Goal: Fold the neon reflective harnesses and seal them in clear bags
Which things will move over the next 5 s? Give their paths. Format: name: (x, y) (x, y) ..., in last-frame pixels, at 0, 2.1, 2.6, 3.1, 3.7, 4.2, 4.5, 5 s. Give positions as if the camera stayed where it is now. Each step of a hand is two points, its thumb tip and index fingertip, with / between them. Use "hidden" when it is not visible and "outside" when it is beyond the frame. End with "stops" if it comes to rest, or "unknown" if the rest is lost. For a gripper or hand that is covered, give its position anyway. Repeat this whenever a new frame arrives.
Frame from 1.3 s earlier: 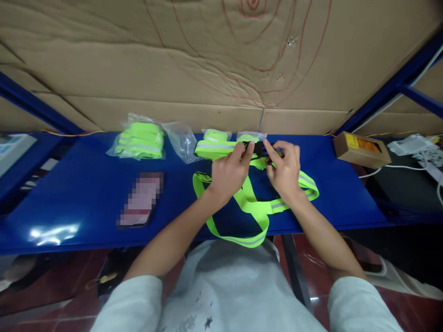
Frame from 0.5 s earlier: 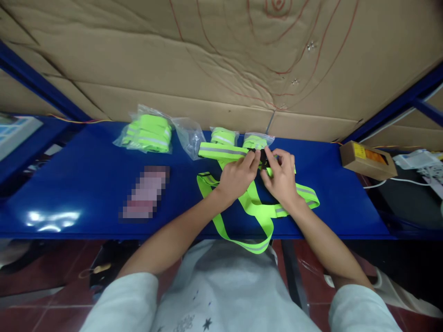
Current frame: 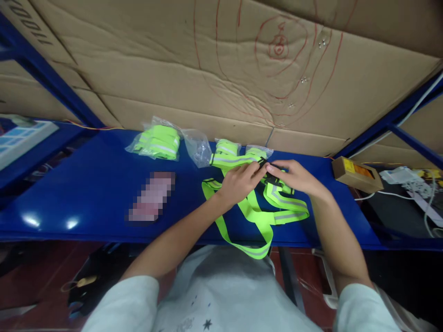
neon reflective harness: (255, 201) (299, 217) (267, 202) (268, 201) (273, 198) (253, 193) stops
left hand: (254, 172)/(267, 164) (229, 231)/(242, 225) (226, 192)/(221, 183) (207, 194)/(209, 177) (227, 190)/(231, 175) (298, 206)/(299, 193) (297, 206)/(301, 192) (308, 209)/(307, 197)
right hand: (267, 167)/(265, 169) (401, 183)/(365, 187) (336, 192)/(328, 201) (332, 192)/(326, 204) (328, 192)/(325, 203) (329, 198)/(327, 209) (325, 199)/(324, 209) (320, 198)/(323, 207)

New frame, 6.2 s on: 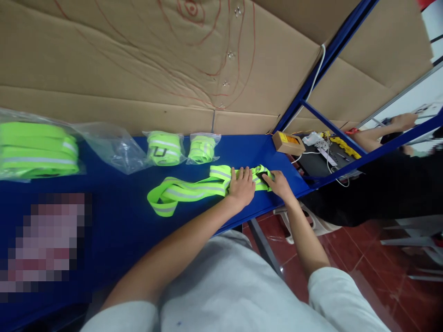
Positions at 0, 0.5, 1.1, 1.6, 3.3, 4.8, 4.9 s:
neon reflective harness: (213, 186) (219, 184) (219, 187) (220, 186) (238, 172) stops
left hand: (254, 181)/(251, 170) (254, 179)/(250, 167) (253, 178)/(246, 165) (251, 180)/(247, 163) (246, 179)/(240, 168) (248, 179)/(232, 168) (248, 180)/(232, 169)
right hand: (263, 175)/(269, 171) (265, 164)/(270, 162) (256, 171)/(251, 163) (255, 168)/(259, 162) unknown

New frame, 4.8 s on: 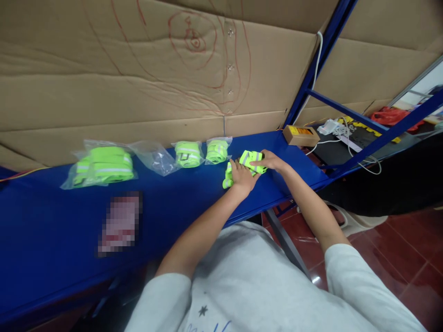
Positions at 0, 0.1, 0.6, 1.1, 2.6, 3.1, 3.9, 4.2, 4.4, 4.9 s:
neon reflective harness: (248, 164) (248, 165) (247, 164) (246, 164) (251, 165) (252, 164) (243, 178) (239, 180) stops
left hand: (260, 173)/(245, 165) (260, 174)/(245, 166) (244, 174)/(239, 167) (232, 169)/(232, 161) (232, 172)/(238, 154) (224, 178)/(231, 171) (247, 180)/(247, 169) (241, 179)/(239, 174) (239, 173)/(238, 169) (239, 184)/(232, 169)
right hand: (250, 166)/(257, 161) (249, 167)/(256, 162) (248, 166)/(251, 154) (249, 165)/(252, 156) (251, 162)/(252, 155) (253, 162)/(254, 156) (244, 182)/(239, 170) (238, 193)/(234, 176) (242, 176)/(236, 177) (239, 183)/(240, 171)

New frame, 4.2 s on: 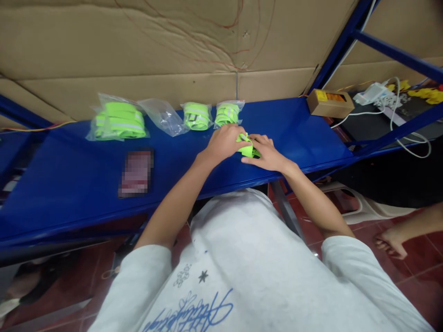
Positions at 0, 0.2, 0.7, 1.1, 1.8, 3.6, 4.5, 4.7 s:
neon reflective harness: (246, 146) (245, 146) (244, 146) (250, 147) (252, 113) hidden (256, 139) (250, 150)
clear zip bag: (163, 117) (163, 117) (163, 117) (163, 117) (159, 110) (212, 129) (217, 137) (215, 141)
left hand: (248, 145)/(247, 139) (247, 138)/(246, 135) (246, 151)/(240, 136) (255, 147)/(246, 137) (174, 117)/(146, 101) (193, 134)/(197, 132) (197, 142)/(194, 140) (189, 144)/(190, 143)
right hand: (244, 159)/(241, 142) (249, 141)/(244, 143) (246, 149)/(249, 138) (245, 160)/(250, 136) (248, 118)/(251, 114) unknown

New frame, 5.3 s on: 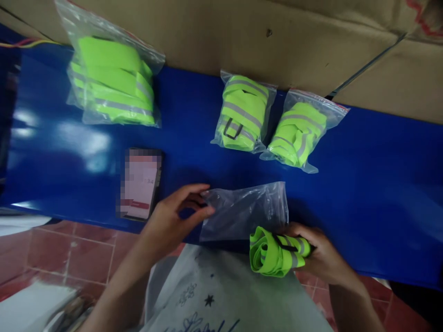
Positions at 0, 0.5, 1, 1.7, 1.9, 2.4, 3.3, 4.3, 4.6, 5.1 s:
neon reflective harness: (278, 253) (281, 258) (345, 235) (318, 235) (316, 227) (308, 224) (294, 209) (246, 195) (237, 199) (248, 213)
clear zip bag: (244, 212) (264, 181) (253, 198) (257, 198) (254, 199) (253, 198) (246, 199) (250, 196) (251, 201) (252, 208)
left hand: (213, 203)/(207, 188) (252, 233)/(270, 198) (247, 226)/(279, 196) (284, 242)/(313, 210) (281, 241)/(311, 210) (284, 231)/(305, 203) (288, 224)/(296, 186) (297, 215)/(305, 175) (294, 213)/(310, 176) (277, 184)/(271, 189)
right hand: (279, 266)/(281, 246) (283, 267)/(284, 250) (344, 247)/(337, 219) (324, 249)/(320, 225) (315, 235)/(316, 224) (308, 229)/(309, 222) (295, 212)/(289, 192) (282, 211)/(279, 192) (317, 222)/(278, 230) (279, 233)/(275, 212)

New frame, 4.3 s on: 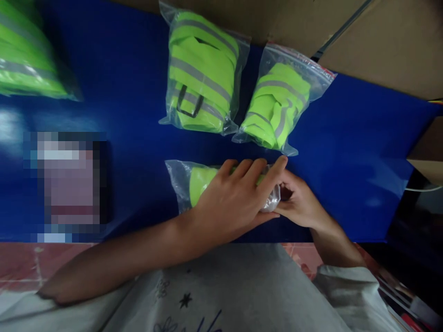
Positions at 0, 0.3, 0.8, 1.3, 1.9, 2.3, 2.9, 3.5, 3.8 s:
neon reflective harness: (218, 187) (206, 194) (220, 209) (230, 199) (233, 204) (239, 209) (242, 214) (243, 209) (245, 210)
clear zip bag: (223, 188) (224, 195) (224, 202) (233, 191) (234, 196) (239, 203) (242, 208) (244, 202) (246, 205)
left hand: (275, 203)/(284, 160) (273, 201)/(289, 161) (252, 172)/(247, 178) (234, 160)/(232, 160) (247, 175)/(249, 174) (253, 183)/(257, 183) (256, 190)/(263, 189) (247, 176)/(251, 180) (253, 184)/(257, 181)
right hand: (259, 202)/(256, 180) (295, 217)/(255, 224) (256, 225)/(251, 204) (270, 188)/(270, 188) (267, 191)/(266, 187) (264, 195)/(264, 192) (259, 193)/(262, 193) (262, 193)/(264, 184) (262, 190)/(264, 190)

